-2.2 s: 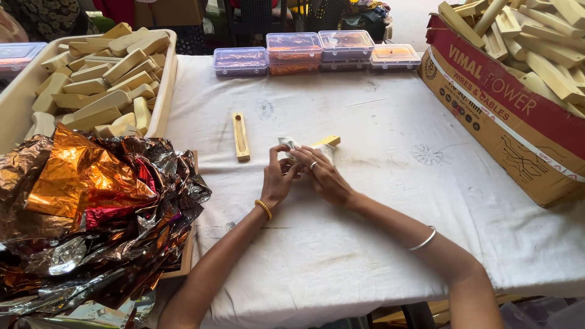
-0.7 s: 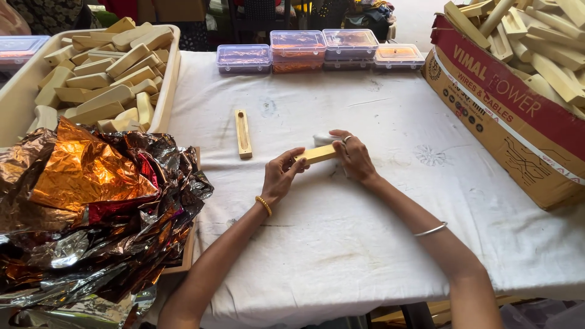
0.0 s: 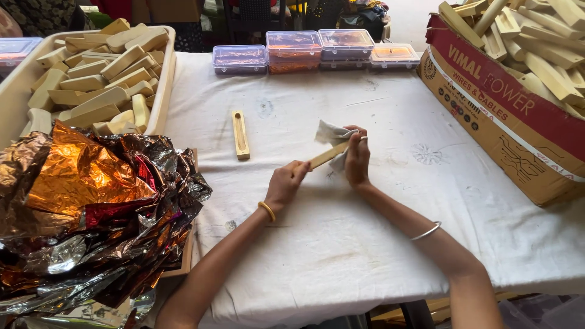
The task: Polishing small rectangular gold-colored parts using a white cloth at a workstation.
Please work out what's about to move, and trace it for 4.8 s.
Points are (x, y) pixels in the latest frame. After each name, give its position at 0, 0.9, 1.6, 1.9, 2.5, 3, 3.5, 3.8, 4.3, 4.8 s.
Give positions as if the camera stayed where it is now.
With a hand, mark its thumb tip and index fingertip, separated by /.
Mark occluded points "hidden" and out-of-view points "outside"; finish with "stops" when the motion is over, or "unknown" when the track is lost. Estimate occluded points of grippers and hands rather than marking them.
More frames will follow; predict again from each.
grooved gold-colored rectangular block: (326, 156) (318, 158) (287, 152) (286, 157) (308, 161) (315, 171) (313, 159) (318, 161) (313, 162) (310, 161)
small white polishing cloth: (334, 140) (328, 148) (318, 172) (313, 178) (329, 143) (329, 173) (333, 165) stops
left hand: (309, 164)/(307, 171) (313, 169)/(302, 160) (293, 154)/(286, 147) (302, 162)/(296, 154) (305, 176)/(300, 161) (310, 179)/(309, 164) (312, 173)/(306, 157) (310, 173)/(308, 156) (313, 176)/(305, 158) (310, 171)/(304, 162)
right hand: (358, 134)/(344, 132) (346, 135)/(336, 136) (319, 153)/(313, 147) (310, 171)/(303, 158) (304, 174)/(308, 147) (328, 144)/(323, 154) (339, 139)/(337, 138) (340, 136)/(333, 143) (336, 140)/(331, 138) (339, 141)/(332, 137)

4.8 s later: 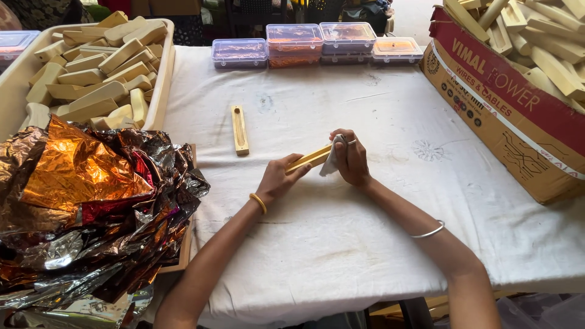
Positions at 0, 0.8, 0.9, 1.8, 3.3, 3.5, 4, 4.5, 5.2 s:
grooved gold-colored rectangular block: (311, 159) (312, 163) (316, 166) (309, 164) (314, 157) (318, 158) (319, 156) (313, 161) (326, 156)
small white polishing cloth: (331, 160) (331, 163) (334, 161) (329, 168) (316, 155) (309, 162) (308, 161) (327, 154) (313, 161)
left hand: (310, 168)/(305, 160) (315, 174)/(305, 160) (316, 178)/(309, 160) (299, 157)/(299, 166) (306, 178)/(304, 157) stops
right hand: (340, 138)/(333, 135) (338, 139)/(332, 139) (340, 136)/(331, 144) (335, 147)/(329, 147) (314, 164)/(313, 155) (308, 172)/(306, 165) (306, 171)/(307, 161) (320, 157)/(323, 150) (309, 167)/(312, 157)

